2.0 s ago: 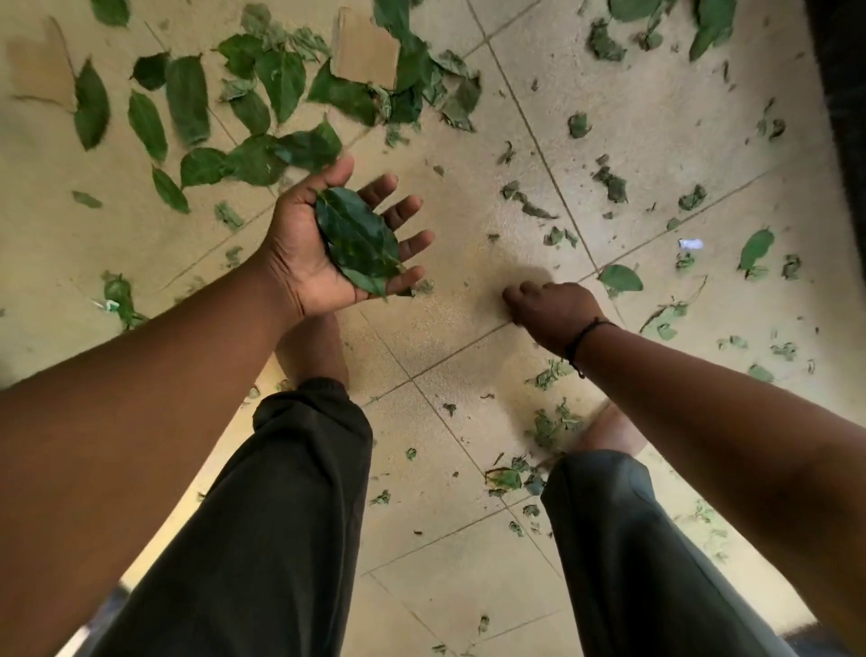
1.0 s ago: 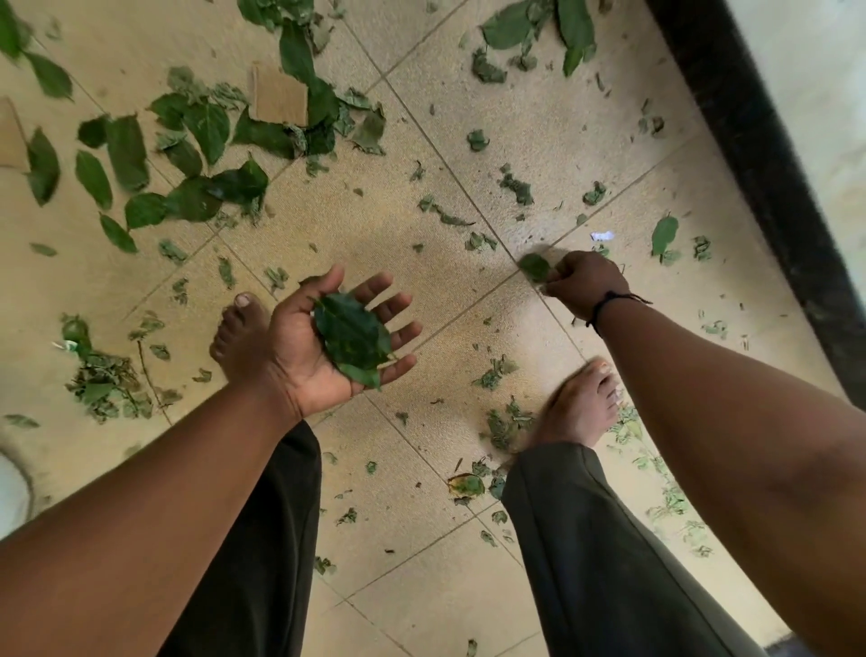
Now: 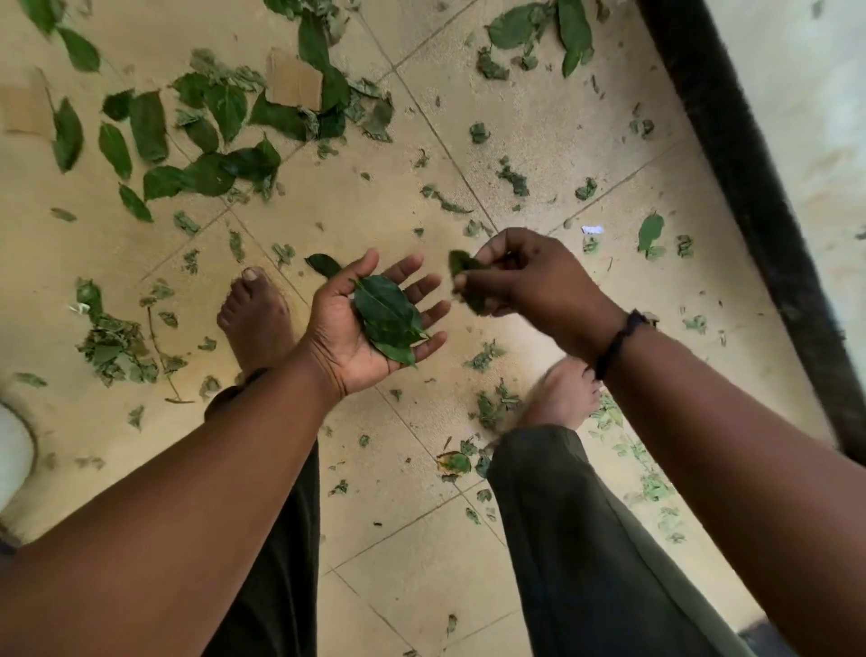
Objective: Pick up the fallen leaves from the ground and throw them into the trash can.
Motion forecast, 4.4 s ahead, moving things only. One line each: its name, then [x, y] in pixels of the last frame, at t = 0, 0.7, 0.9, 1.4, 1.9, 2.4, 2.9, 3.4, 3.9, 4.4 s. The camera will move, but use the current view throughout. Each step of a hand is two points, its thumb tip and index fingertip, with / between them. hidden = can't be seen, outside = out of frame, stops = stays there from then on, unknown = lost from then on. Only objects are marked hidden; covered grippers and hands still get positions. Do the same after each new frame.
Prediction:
bunch of green leaves: [388, 317] [171, 411] [120, 350] [13, 304] outside outside [56, 205] [102, 186] [30, 192] [56, 194]
small green leaf: [464, 267] [191, 456] [137, 390] [30, 337] [2, 299] outside hidden hidden hidden hidden
dark pointed leaf: [322, 264] [322, 264] [322, 264] [319, 266] outside outside [38, 179] [103, 151] [17, 167] [42, 166]
broad dark green leaf: [254, 161] [254, 161] [254, 161] [254, 161] [254, 161] [254, 161] [254, 161] [254, 161] [264, 168] [167, 82]
left hand: [375, 254]/[418, 264] [122, 314]/[192, 309] [75, 266]/[142, 257] outside/[49, 216] outside outside outside/[11, 129] [17, 163]/[29, 122] outside outside/[25, 128]
right hand: [461, 281]/[477, 269] [368, 282]/[382, 285] [357, 290]/[363, 288] [321, 268]/[345, 258] outside outside [226, 144]/[229, 137] [280, 146]/[283, 153] [262, 156]/[273, 145] [171, 76]/[170, 70]

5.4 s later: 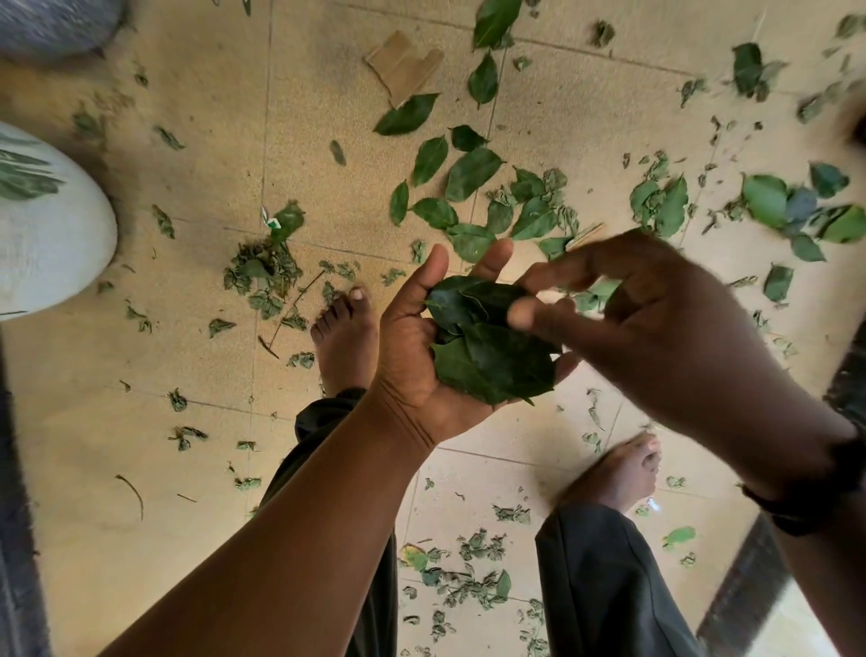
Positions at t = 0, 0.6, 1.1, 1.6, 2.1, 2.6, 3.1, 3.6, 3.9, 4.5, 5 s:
bunch of green leaves: [487, 339] [453, 325] [423, 313] [508, 359] [535, 340] [502, 322] [460, 306] [474, 315] [517, 352] [777, 458] outside
broad dark green leaf: [501, 359] [459, 345] [427, 334] hidden hidden hidden hidden hidden hidden hidden hidden
oval green leaf: [471, 241] [474, 247] [477, 252] [520, 353] [539, 334] [509, 316] [468, 297] [484, 305] [529, 338] hidden hidden
long green leaf: [555, 247] [555, 247] [555, 247] [555, 247] [555, 247] [538, 265] [523, 281] [549, 273] [654, 283] [776, 437] hidden

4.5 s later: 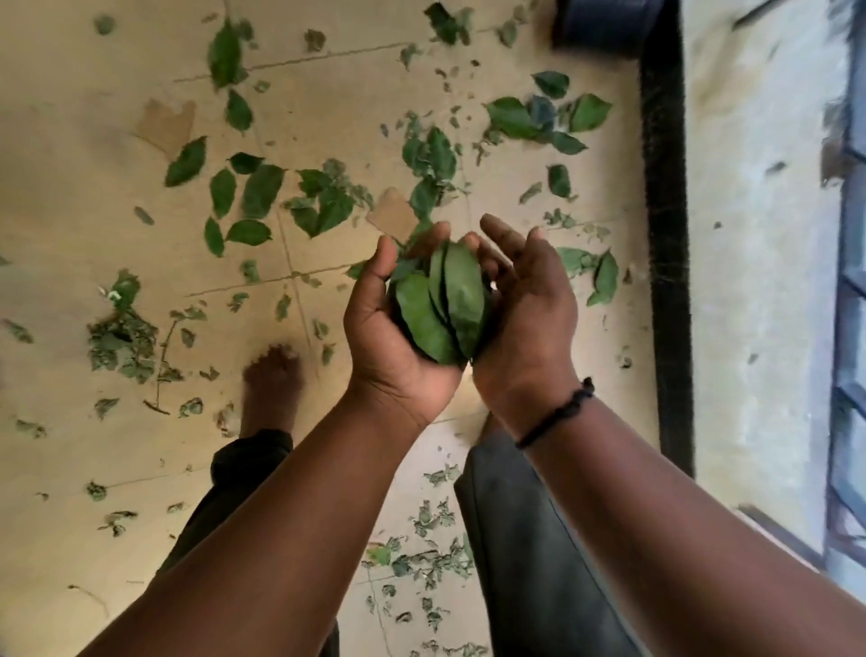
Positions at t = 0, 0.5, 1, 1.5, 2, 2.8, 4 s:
bunch of green leaves: [440, 303] [557, 349] outside outside outside hidden hidden
left hand: [399, 244]/[457, 238] [608, 242]/[696, 288] [470, 624]/[491, 649] outside outside outside [377, 656]/[414, 576]
right hand: [525, 234]/[476, 227] [640, 302]/[626, 264] [481, 633]/[460, 625] outside outside outside [437, 554]/[462, 548]

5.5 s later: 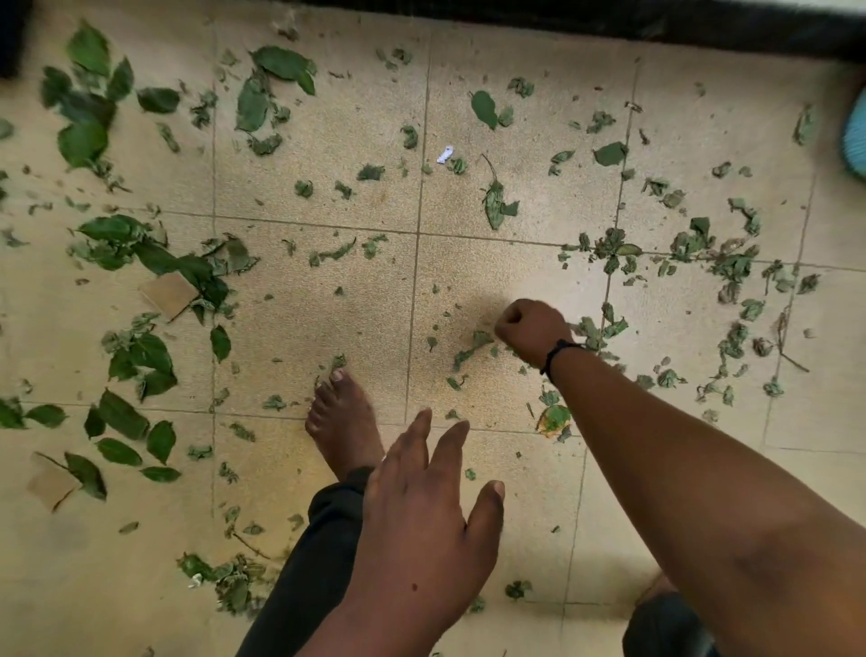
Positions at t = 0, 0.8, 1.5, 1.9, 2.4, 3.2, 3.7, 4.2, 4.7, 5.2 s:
narrow green leaf: hidden [410, 436] [263, 361] [417, 312] [461, 220] [435, 194] [425, 205] [421, 207] [385, 241] hidden
small rounded leaf: [610, 153] [610, 153] hidden hidden hidden hidden [533, 95] [385, 138] [353, 191] hidden
small oval leaf: [484, 108] [484, 108] [484, 108] [484, 108] [484, 108] [484, 108] [484, 108] [483, 111] [482, 113] [292, 163]
left hand: [495, 467]/[465, 399] [351, 410]/[347, 374] [137, 279]/[161, 269] [338, 202]/[371, 176] [420, 94]/[435, 63] [369, 61]/[394, 30] [349, 95]/[385, 78] [359, 84]/[388, 73] [319, 139]/[357, 135] [251, 117]/[271, 100]
right hand: [499, 322]/[502, 330] [353, 451]/[342, 457] [427, 275]/[446, 277] [621, 108]/[625, 122] [624, 123]/[615, 119] [611, 128]/[604, 144] [524, 83]/[531, 76] [436, 65]/[439, 58] [483, 104]/[482, 100] [250, 100]/[255, 72]

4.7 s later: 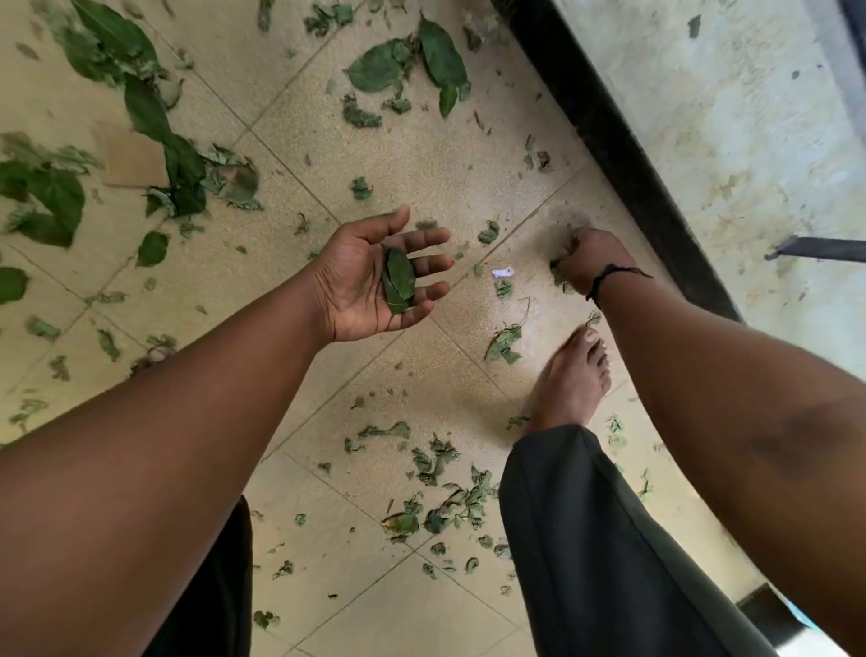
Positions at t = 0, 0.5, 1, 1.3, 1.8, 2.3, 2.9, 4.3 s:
small oval leaf: [558, 267] [368, 209] [274, 211] [244, 213] hidden hidden hidden hidden
long dark green leaf: [441, 56] [441, 56] [405, 98] [381, 127] [74, 284] [96, 290] [251, 145] [143, 103]
pale green leaf: [379, 66] [379, 66] [379, 66] [379, 66] [379, 66] [379, 66] [392, 101] [76, 71]
left hand: [411, 214]/[448, 239] [366, 134]/[399, 150] [251, 139]/[295, 153] [215, 143]/[253, 151] outside/[18, 191] outside/[25, 220] [173, 38]/[247, 57] [53, 9]/outside
right hand: [565, 266]/[567, 261] [379, 133]/[408, 118] [419, 86]/[409, 77] [376, 118]/[364, 90] [6, 224]/[49, 227] [346, 156]/[348, 171] [396, 71]/[420, 39] outside

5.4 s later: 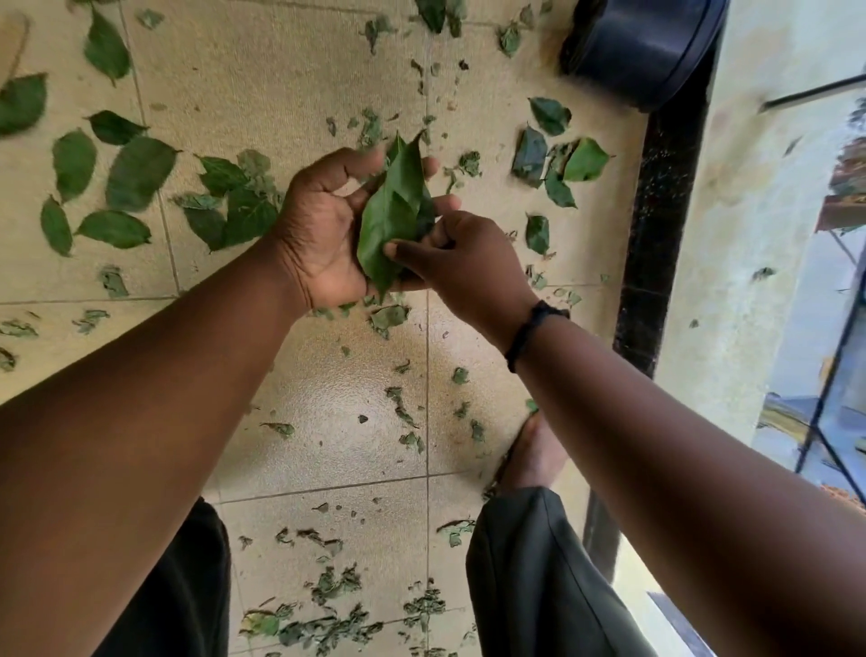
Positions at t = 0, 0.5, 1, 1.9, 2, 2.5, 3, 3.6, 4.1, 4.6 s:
large green leaf: [388, 228] [391, 235] [405, 228] [440, 255] [442, 250] [455, 215] [429, 225] [415, 206] [423, 225] [409, 233]
dark bluish leaf: [529, 154] [529, 154] [462, 185] [402, 285] [404, 284] [396, 265] [367, 278] [357, 260] [363, 277] [347, 304]
bright green leaf: [585, 160] [585, 160] [585, 160] [585, 172] [591, 175] [443, 259] [413, 270] [401, 252] [410, 270] [384, 309]
small pointed leaf: [559, 191] [559, 191] [559, 191] [559, 191] [559, 191] [559, 191] [556, 184] [539, 221] [526, 254] [377, 267]
small dark green leaf: [537, 233] [537, 233] [537, 233] [537, 233] [537, 233] [537, 233] [537, 233] [543, 223] [493, 243] [410, 276]
left hand: [389, 167]/[446, 168] [396, 158]/[433, 197] [398, 175]/[436, 180] [443, 221]/[477, 219] [442, 219]/[475, 215] [444, 204]/[479, 199] [419, 214]/[452, 209] [402, 197]/[436, 194] [408, 212]/[443, 213] [392, 219]/[429, 225]
right hand: [379, 250]/[420, 259] [536, 168]/[536, 187] [483, 209]/[495, 204] [597, 170]/[612, 154] [599, 169]/[611, 167] [515, 182]/[524, 208] [560, 185]/[570, 184] [519, 247]/[548, 228] [525, 248]/[536, 257] [391, 292]/[409, 266]

